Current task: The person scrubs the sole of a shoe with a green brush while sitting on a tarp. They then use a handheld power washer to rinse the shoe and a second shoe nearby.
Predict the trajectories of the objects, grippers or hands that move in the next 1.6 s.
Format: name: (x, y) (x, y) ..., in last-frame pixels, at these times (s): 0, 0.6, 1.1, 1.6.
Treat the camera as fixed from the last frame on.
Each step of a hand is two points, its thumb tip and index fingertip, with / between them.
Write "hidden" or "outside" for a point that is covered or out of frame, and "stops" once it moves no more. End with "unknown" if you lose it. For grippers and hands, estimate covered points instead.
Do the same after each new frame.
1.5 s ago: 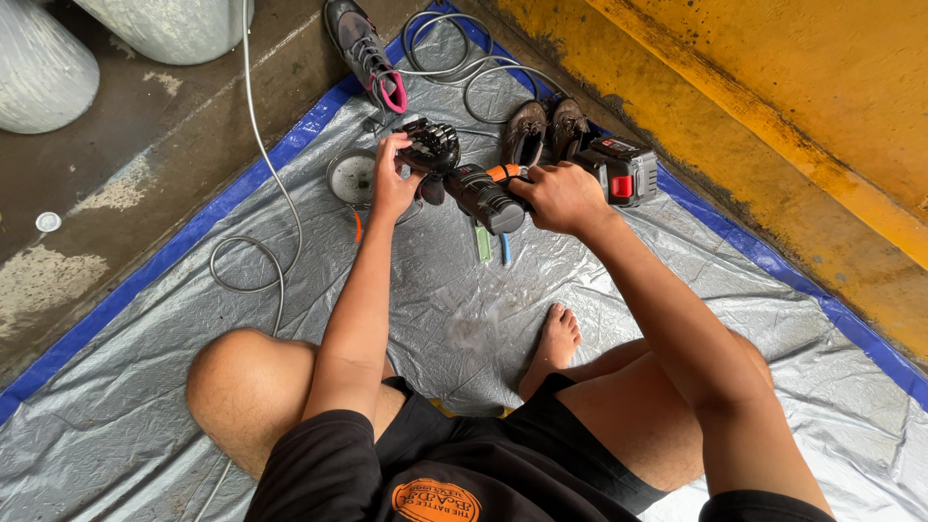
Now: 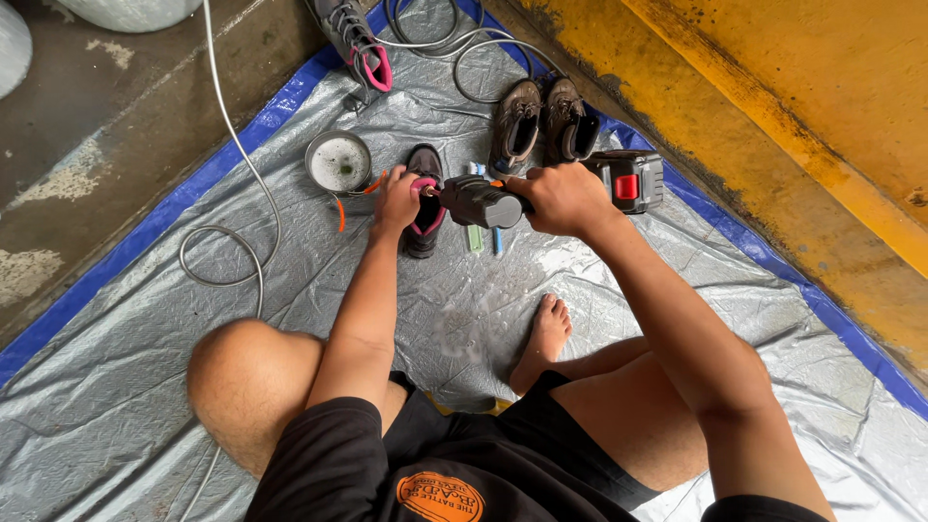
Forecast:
black cordless power washer: (545, 194) (569, 182) (569, 188) (581, 179)
left hand: (414, 186)/(420, 180) (408, 181)/(403, 174) (403, 191)/(407, 186) (421, 216)/(412, 183)
right hand: (531, 215)/(509, 187) (556, 200)/(534, 170) (550, 211)/(533, 181) (551, 206)/(547, 184)

